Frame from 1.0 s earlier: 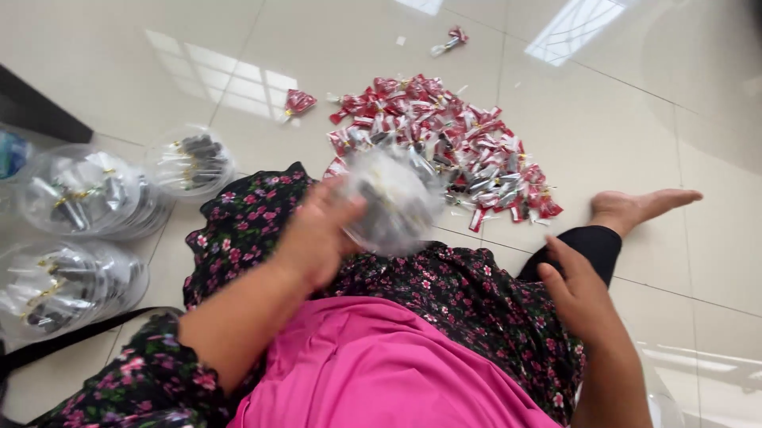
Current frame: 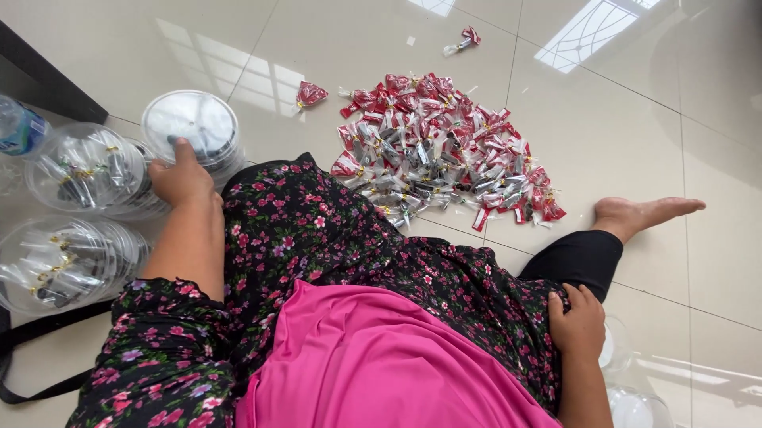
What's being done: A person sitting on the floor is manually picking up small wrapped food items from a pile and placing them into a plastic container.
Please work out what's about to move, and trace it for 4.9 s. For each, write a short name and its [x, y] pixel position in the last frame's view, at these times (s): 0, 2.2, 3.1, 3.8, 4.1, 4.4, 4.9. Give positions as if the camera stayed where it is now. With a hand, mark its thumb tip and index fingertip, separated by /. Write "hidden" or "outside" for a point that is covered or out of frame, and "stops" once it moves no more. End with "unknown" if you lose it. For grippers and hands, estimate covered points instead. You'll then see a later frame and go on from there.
clear round container filled with wrapped snacks: [190, 128] hidden hidden [168, 114] stops
clear round container with white liner: hidden [624, 397] [647, 383] [447, 224] [440, 196] [427, 195] [430, 196]
clear round plastic lid: hidden hidden [659, 395] [462, 217] [451, 192] [440, 193] [445, 195]
left hand: [179, 144]/[165, 153] [270, 164]/[255, 157] [276, 173]/[257, 165] [261, 263]/[249, 264] [364, 161]/[357, 142] [415, 150]/[427, 175] [434, 187]/[440, 162]
right hand: [554, 296]/[565, 287] [555, 380]/[573, 365] [679, 422]/[660, 377] [482, 243]/[465, 206] [459, 212]/[456, 184] [424, 225]/[444, 174] [445, 193]/[466, 182]

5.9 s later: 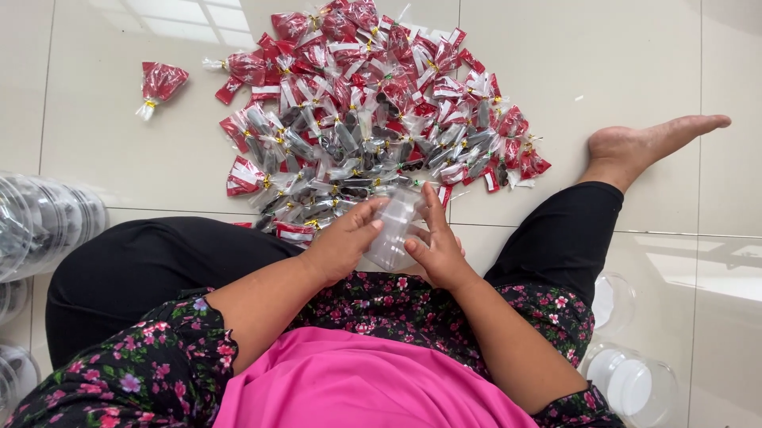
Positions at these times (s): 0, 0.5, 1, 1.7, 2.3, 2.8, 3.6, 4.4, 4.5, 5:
left hand: [376, 224]/[387, 201] [385, 228]/[389, 204] [390, 238]/[394, 208] [378, 224]/[388, 216] [383, 232]/[387, 214] [376, 225]/[382, 214] [378, 228]/[384, 217] [371, 221]/[379, 215] [372, 221]/[379, 213] [379, 227]/[384, 216]
right hand: [402, 241]/[429, 183] [408, 235]/[435, 187] [417, 228]/[431, 188] [378, 285]/[373, 228] [382, 271]/[418, 195] [386, 269]/[413, 196] [378, 283]/[403, 201] [379, 284]/[395, 206] [383, 272]/[416, 193] [383, 272]/[407, 198]

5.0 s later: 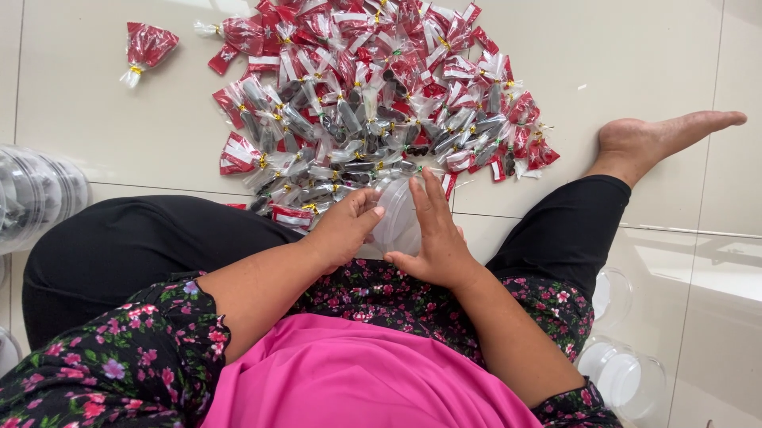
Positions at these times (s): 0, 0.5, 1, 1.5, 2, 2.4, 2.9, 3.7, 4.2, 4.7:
clear round container with white liner: [393, 219] [393, 220] [387, 225] [387, 216] [392, 197] [401, 209] [407, 220] [409, 218] [407, 217] [415, 197]
clear round plastic lid: [406, 218] [408, 218] [401, 220] [454, 205] [431, 211] [406, 212] [408, 224] [409, 221] [408, 221] [415, 202]
left hand: [380, 209]/[384, 197] [379, 207]/[383, 198] [367, 200]/[372, 201] [374, 205]/[359, 187] [348, 180]/[357, 175] [368, 193]/[364, 179] [383, 219]/[364, 196] [354, 239]/[341, 228] [338, 237]/[328, 233] [362, 180]/[363, 158]
right hand: [383, 255]/[410, 178] [381, 260]/[416, 176] [383, 270]/[378, 205] [475, 218]/[481, 150] [475, 212]/[438, 156] [452, 210]/[427, 166] [439, 197]/[430, 185] [442, 195]/[439, 187] [439, 196]/[438, 184] [454, 180]/[451, 168]

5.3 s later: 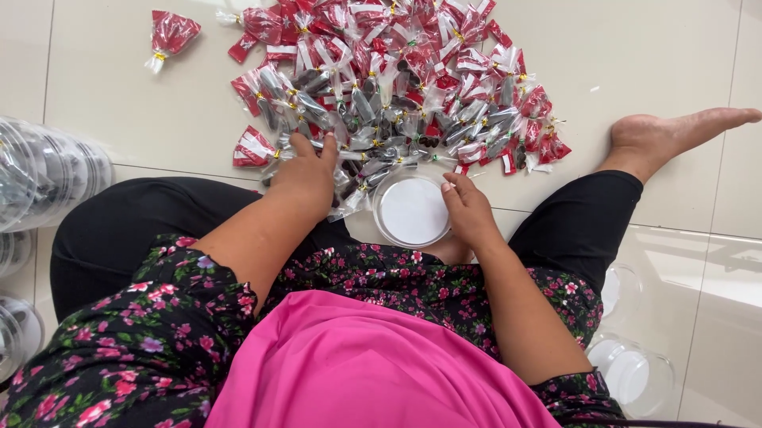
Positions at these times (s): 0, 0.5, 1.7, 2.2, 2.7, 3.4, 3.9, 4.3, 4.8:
red and white snack packet: hidden [352, 174] [352, 206] [352, 206] [352, 206] [338, 213] [350, 116] [329, 111] [329, 111]
left hand: [316, 198]/[322, 136] [353, 162]/[337, 116] [302, 193]/[281, 120] [332, 151]/[307, 110] [349, 143]/[335, 141] [350, 202]/[338, 193] [336, 113]/[331, 97] [326, 195]/[317, 187] [334, 155]/[329, 153]
right hand: [447, 186]/[444, 176] [442, 185]/[442, 170] [440, 193]/[432, 187] stops

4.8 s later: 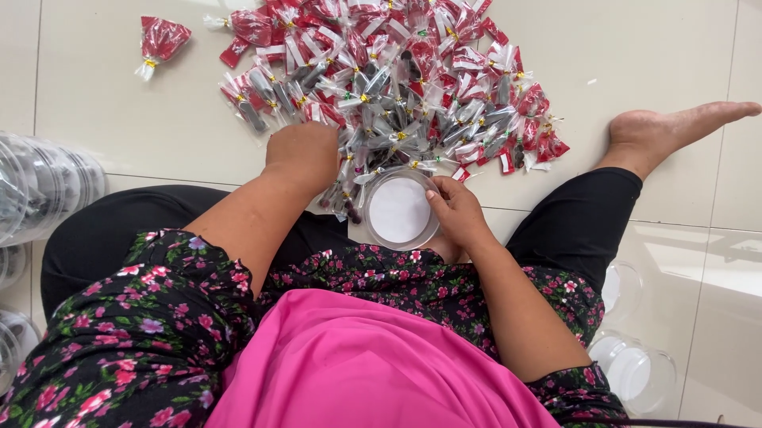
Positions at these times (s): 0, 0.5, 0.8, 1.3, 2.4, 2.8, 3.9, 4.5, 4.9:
clear round container with white liner: [399, 209] [400, 208] [399, 207] [398, 207] [397, 207] [397, 204] [392, 204] [428, 203] [420, 202]
clear round plastic lid: [399, 213] [400, 211] [399, 211] [398, 210] [397, 210] [397, 208] [393, 208] [425, 206] [420, 206]
dark snack in clear wrapper: hidden hidden hidden hidden hidden hidden [357, 203] [341, 222] [334, 231]
left hand: [327, 155]/[322, 152] [351, 165]/[366, 155] [335, 163]/[348, 153] [348, 168]/[355, 144] [337, 143]/[349, 110] [337, 103]/[325, 46] [353, 162]/[354, 142] [354, 179]/[368, 172] [353, 187]/[368, 181]
right hand: [432, 192]/[426, 184] [430, 192]/[426, 182] [430, 192]/[425, 183] [430, 192]/[425, 182] [428, 191]/[425, 180] [433, 194]/[427, 184] [427, 205]/[431, 181] [478, 201]/[464, 185] [466, 196]/[465, 177]

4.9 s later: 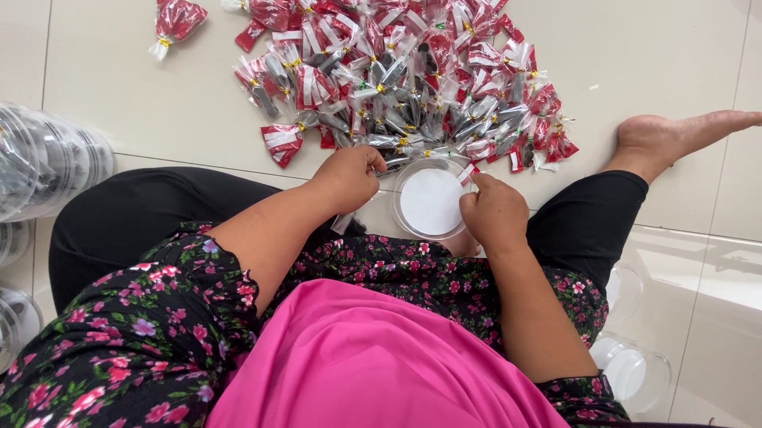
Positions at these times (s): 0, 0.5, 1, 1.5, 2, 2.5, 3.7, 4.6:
clear round container with white liner: [431, 200] [420, 203] [396, 201] stops
clear round plastic lid: [431, 203] [420, 206] [396, 205] stops
dark snack in clear wrapper: [345, 222] [341, 234] [371, 213] [403, 192] [391, 106] [406, 120] [415, 170] [423, 163]
left hand: [367, 179]/[382, 175] [372, 193]/[388, 189] [356, 182]/[373, 171] [394, 158]/[400, 136] [397, 123]/[407, 121] [408, 133]/[413, 117] [425, 163]/[422, 163] [421, 157]/[422, 158]
right hand: [479, 196]/[478, 177] [457, 193]/[458, 176] [440, 205]/[437, 186] [413, 205]/[405, 197] [452, 151]/[448, 145] [452, 153]/[456, 148] [419, 180]/[421, 165] [430, 164]/[432, 147]

